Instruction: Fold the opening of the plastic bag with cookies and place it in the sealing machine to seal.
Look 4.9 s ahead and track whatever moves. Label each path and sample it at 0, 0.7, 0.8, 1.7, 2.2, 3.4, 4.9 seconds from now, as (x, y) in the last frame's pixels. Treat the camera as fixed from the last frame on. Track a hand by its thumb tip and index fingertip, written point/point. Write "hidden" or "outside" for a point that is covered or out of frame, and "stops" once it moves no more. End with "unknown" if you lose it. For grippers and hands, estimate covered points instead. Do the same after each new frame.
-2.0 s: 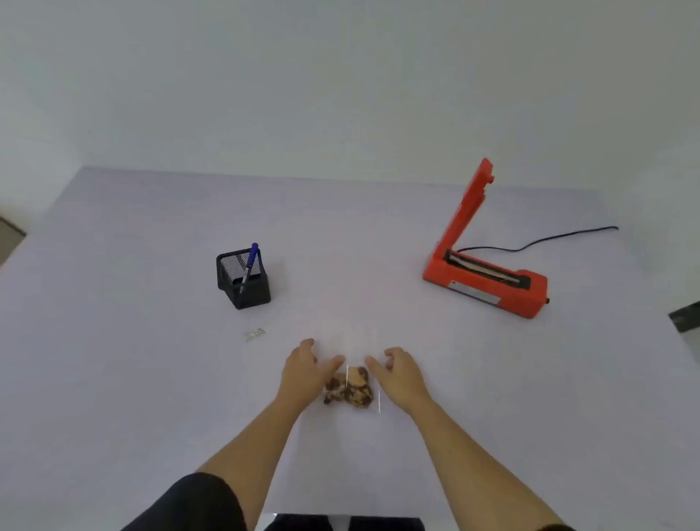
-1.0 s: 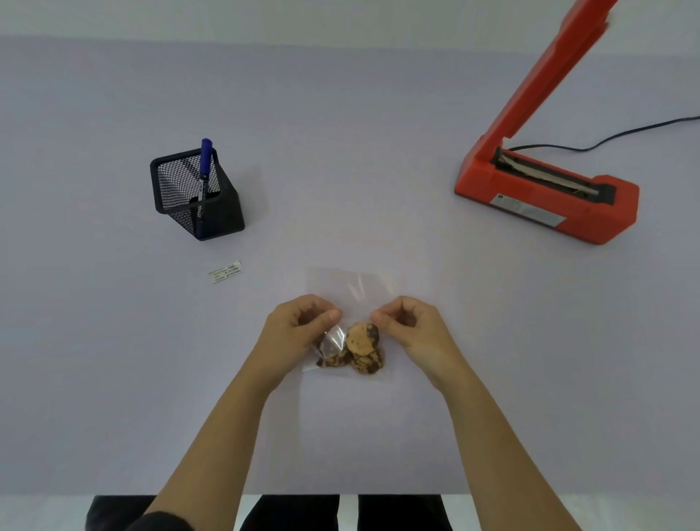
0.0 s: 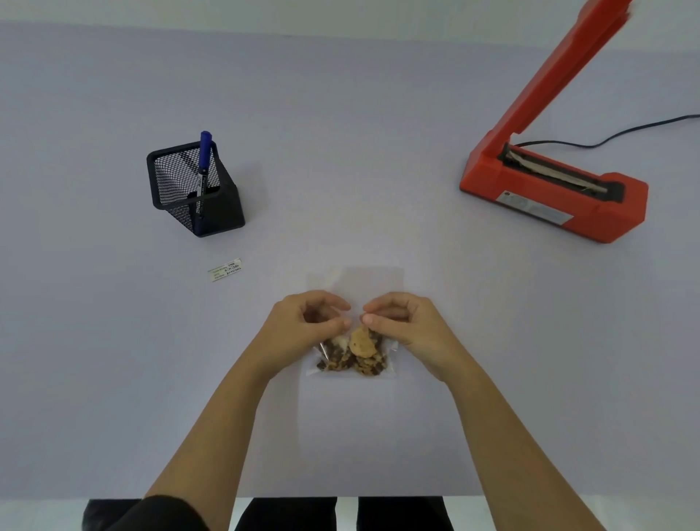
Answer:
left hand: (350, 323)/(349, 316) (350, 333)/(351, 322) (346, 332)/(349, 324) (336, 320)/(335, 320) (336, 314)/(334, 321) (331, 314)/(328, 315) (332, 311)/(350, 280)
right hand: (361, 320)/(362, 312) (364, 330)/(365, 322) (368, 329)/(368, 320) (371, 317)/(370, 306) (377, 308)/(391, 285) (371, 309)/(375, 310) (371, 306)/(359, 287)

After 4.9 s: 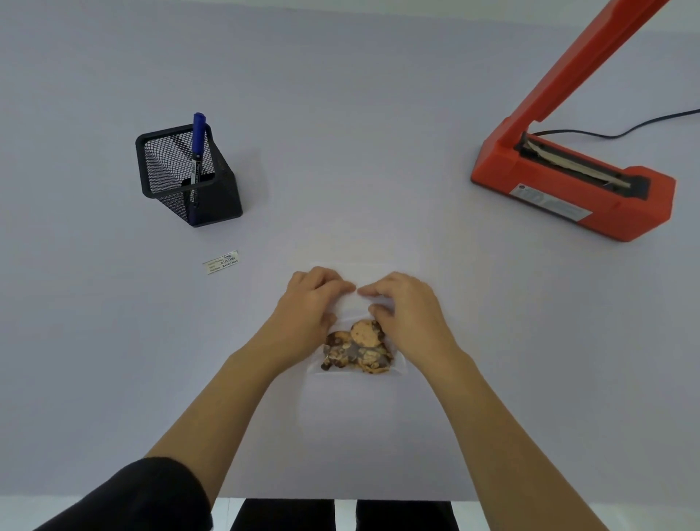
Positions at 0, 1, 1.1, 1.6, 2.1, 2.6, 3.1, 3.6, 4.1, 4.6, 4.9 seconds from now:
clear plastic bag of cookies: (358, 330) (360, 330) (360, 330) (368, 326) (464, 271) (582, 239) (579, 218) (570, 220) (564, 223) (566, 223) (560, 224)
red heat sealer's hinged arm: (583, 59) (583, 59) (583, 59) (583, 59) (583, 59) (583, 59) (583, 59) (583, 59) (583, 59) (616, 91) (573, 145)
left hand: (331, 307)/(351, 275) (327, 311)/(321, 279) (327, 312)/(329, 298) (336, 303)/(337, 306) (430, 251)/(435, 266) (557, 206)/(565, 235) (555, 181)/(570, 208) (546, 184)/(553, 208) (544, 184)/(551, 206) (542, 184)/(552, 204) (539, 187)/(547, 207)
right hand: (372, 303)/(360, 282) (374, 304)/(383, 258) (374, 304)/(396, 252) (386, 297)/(407, 283) (506, 267)/(531, 241) (643, 225)/(676, 216) (640, 197)/(675, 197) (641, 197)/(676, 196) outside outside outside

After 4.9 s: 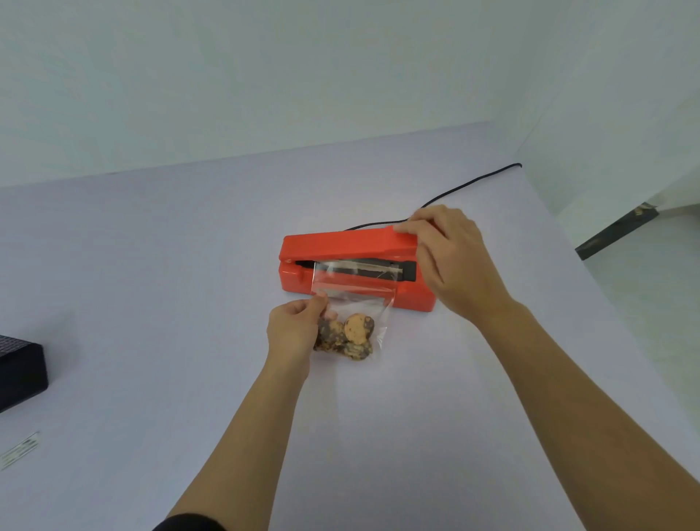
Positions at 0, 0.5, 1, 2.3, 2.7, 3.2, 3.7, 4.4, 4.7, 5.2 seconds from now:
red heat sealer's hinged arm: (352, 244) (354, 256) (352, 259) (353, 258) (353, 258) (352, 258) (361, 249) (273, 179) stops
left hand: (324, 291)/(333, 308) (325, 288)/(333, 308) (323, 287)/(333, 307) (329, 285)/(336, 301) (329, 284)/(337, 302) (329, 284)/(336, 300) (328, 285)/(335, 301) (327, 285)/(336, 305) (324, 283)/(333, 305) (324, 282)/(318, 244)
right hand: (424, 237)/(402, 222) (412, 256)/(409, 229) (410, 258)/(411, 227) (412, 255)/(413, 228) (413, 256)/(413, 227) (413, 255)/(412, 227) (408, 247)/(418, 198) (382, 144)/(382, 112) (399, 288)/(414, 300) (391, 280)/(392, 296)

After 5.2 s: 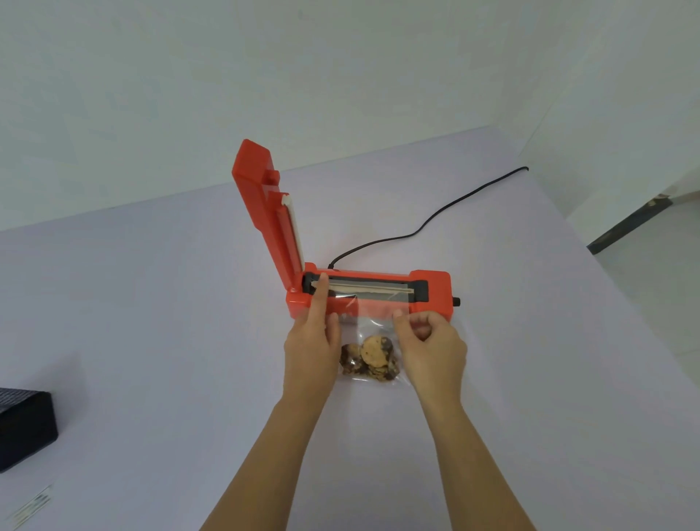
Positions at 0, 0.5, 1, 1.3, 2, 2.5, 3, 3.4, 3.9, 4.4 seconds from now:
clear plastic bag of cookies: (369, 342) (371, 341) (370, 338) (367, 331) (350, 328) (347, 327) (350, 326) (341, 325) (338, 332) (338, 333)
left hand: (332, 312)/(323, 273) (335, 311)/(328, 277) (333, 310)/(326, 276) (331, 311)/(325, 278) (302, 292)/(314, 312) (304, 290)/(315, 311) (323, 292)/(319, 314) (321, 292)/(317, 313) (312, 290)/(319, 319) (315, 287)/(320, 312)
right hand: (401, 306)/(403, 323) (401, 295)/(402, 297) (399, 298)/(396, 294) (399, 299)/(400, 294) (390, 301)/(386, 296) (390, 298)/(384, 298) (384, 286)/(376, 286) (370, 289)/(362, 288) (368, 301)/(360, 297) (363, 307)/(356, 301)

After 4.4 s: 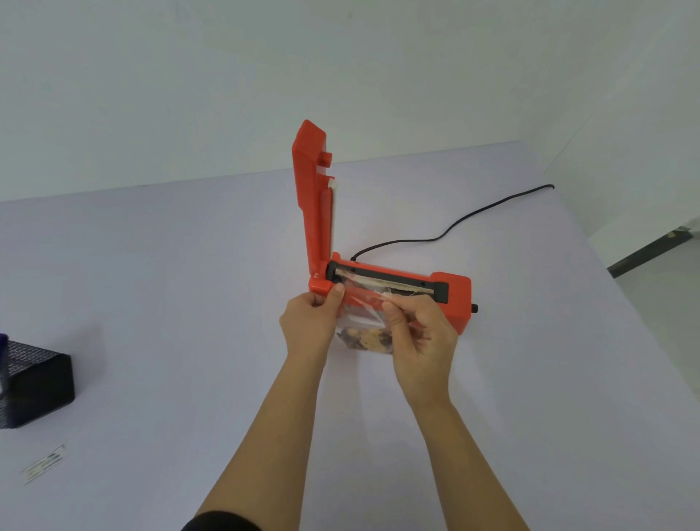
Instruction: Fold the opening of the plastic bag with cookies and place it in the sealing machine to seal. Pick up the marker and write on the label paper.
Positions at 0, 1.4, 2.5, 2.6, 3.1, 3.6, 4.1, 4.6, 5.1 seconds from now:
clear plastic bag of cookies: (365, 322) (251, 497) hidden hidden (201, 507) stops
blue marker: (3, 359) hidden outside outside outside outside (28, 376) (71, 422) (33, 444)
small blue marker cap: hidden hidden hidden outside outside (2, 409) (27, 419) (53, 417) (63, 416)
left hand: (337, 280)/(340, 305) (214, 434)/(198, 442) outside outside outside (16, 403)/(41, 389) (29, 419)/(57, 427) (52, 403)/(71, 419) (57, 401)/(48, 424)
right hand: (389, 301)/(383, 294) (284, 421)/(300, 409) outside outside outside (21, 340)/(42, 375) (58, 359)/(45, 398) (70, 387)/(74, 415) (58, 391)/(44, 432)

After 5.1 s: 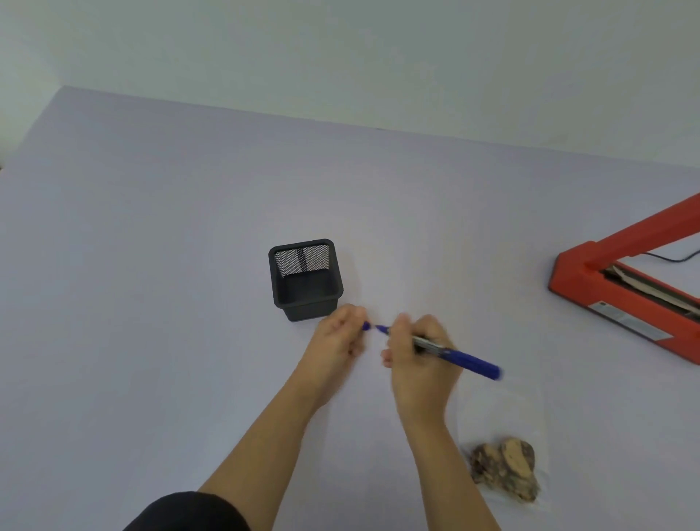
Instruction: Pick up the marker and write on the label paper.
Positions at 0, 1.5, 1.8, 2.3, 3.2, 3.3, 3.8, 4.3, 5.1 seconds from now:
blue marker: (437, 350) (390, 358) (383, 352) (379, 346) (359, 358) (356, 359) (348, 358) (343, 358) (338, 361)
small blue marker cap: (366, 326) (324, 337) stops
left hand: (352, 311)/(355, 329) (327, 339)/(323, 326) (328, 340)/(321, 321) (307, 358)/(307, 334) (313, 361)/(304, 360) (312, 361)/(303, 361) (294, 368)/(301, 351) (291, 369)/(292, 363) (290, 364)/(290, 368)
right hand: (412, 307)/(409, 340) (356, 329)/(359, 347) (346, 325)/(348, 342) (342, 325)/(342, 343) (322, 340)/(331, 362) (320, 341)/(331, 363) (309, 346)/(316, 362) (304, 346)/(317, 366) (304, 349)/(312, 365)

